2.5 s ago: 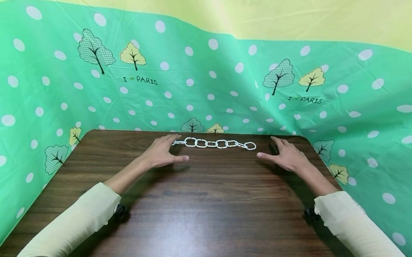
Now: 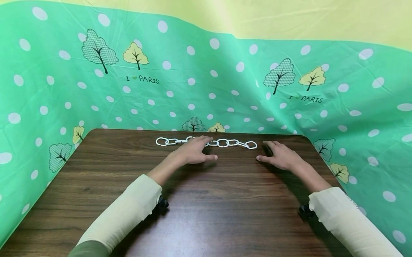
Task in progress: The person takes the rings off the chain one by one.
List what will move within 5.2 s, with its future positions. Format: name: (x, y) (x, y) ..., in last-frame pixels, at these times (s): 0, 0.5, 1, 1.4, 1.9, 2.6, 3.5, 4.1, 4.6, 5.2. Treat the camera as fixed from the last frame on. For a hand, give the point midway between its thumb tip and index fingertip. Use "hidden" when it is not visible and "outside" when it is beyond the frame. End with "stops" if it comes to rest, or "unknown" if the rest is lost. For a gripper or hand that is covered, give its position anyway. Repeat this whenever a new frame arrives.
white plastic chain: (211, 143) (211, 143) (211, 143) (211, 143) (211, 143) (211, 143) (203, 141) stops
white plastic ring: (251, 145) (251, 145) (251, 145) (251, 145) (251, 145) (251, 145) (248, 150) (246, 152) (244, 149) (240, 147)
left hand: (221, 148) (231, 151) (236, 154) (242, 158) (249, 160) (254, 155) (251, 156) (248, 155) (247, 153) (243, 149)
right hand: (268, 149) (265, 151) (265, 151) (263, 151) (261, 152) (261, 153) (259, 157) (257, 156) (255, 152) (252, 149)

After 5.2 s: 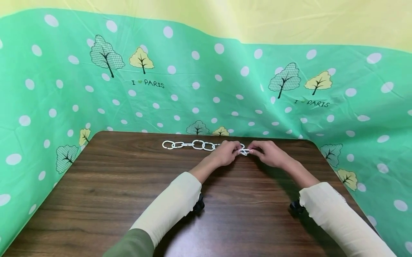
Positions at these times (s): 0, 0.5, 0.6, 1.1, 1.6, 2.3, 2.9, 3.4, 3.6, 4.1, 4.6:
white plastic chain: (205, 146) (205, 146) (205, 146) (199, 145) (226, 152) (216, 151) (214, 152) stops
white plastic ring: (244, 151) (241, 148) (240, 148) (234, 147) (227, 145) (217, 143) (213, 142) (211, 141) (212, 142) (214, 142) (224, 142)
white plastic ring: (244, 153) (241, 152) (240, 152) hidden hidden hidden hidden hidden hidden hidden (214, 147)
left hand: (247, 153) (244, 150) (244, 150) (237, 148) (230, 146) (220, 143) (218, 147) (220, 148) (220, 147) (220, 149) (215, 148)
right hand: (256, 153) (253, 150) (252, 150) (246, 148) (238, 147) (227, 146) (224, 143) (221, 142) (222, 143) (225, 141) (235, 142)

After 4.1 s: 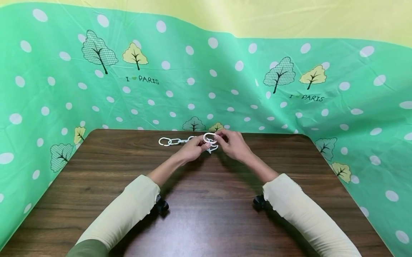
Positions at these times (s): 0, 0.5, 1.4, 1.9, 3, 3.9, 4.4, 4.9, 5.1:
white plastic ring: (210, 138) (220, 138) (240, 142) (247, 144) (252, 144) (261, 143) stops
right hand: (221, 137) (231, 138) (251, 143) (260, 145) (264, 144) (274, 144) stops

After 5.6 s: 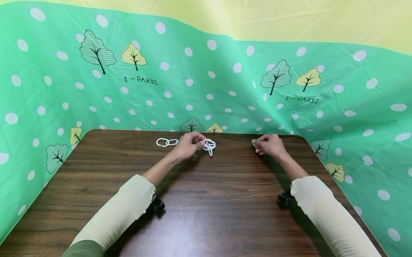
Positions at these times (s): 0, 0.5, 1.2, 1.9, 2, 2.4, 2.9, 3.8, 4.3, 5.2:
right hand: (260, 143) (251, 143) (237, 145) (223, 148) (223, 148) (221, 147) (221, 146) (219, 145) (219, 145) (226, 141)

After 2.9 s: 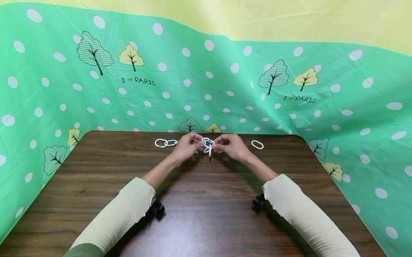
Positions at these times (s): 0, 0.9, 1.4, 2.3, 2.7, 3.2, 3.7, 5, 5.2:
white plastic ring: (208, 142) (206, 140) (206, 140) (213, 139) (219, 139) (228, 141) (238, 140) (255, 138) (258, 137)
right hand: (219, 146) (217, 145) (217, 145) (225, 141) (230, 141) (240, 143) (249, 142) (266, 140) (269, 140)

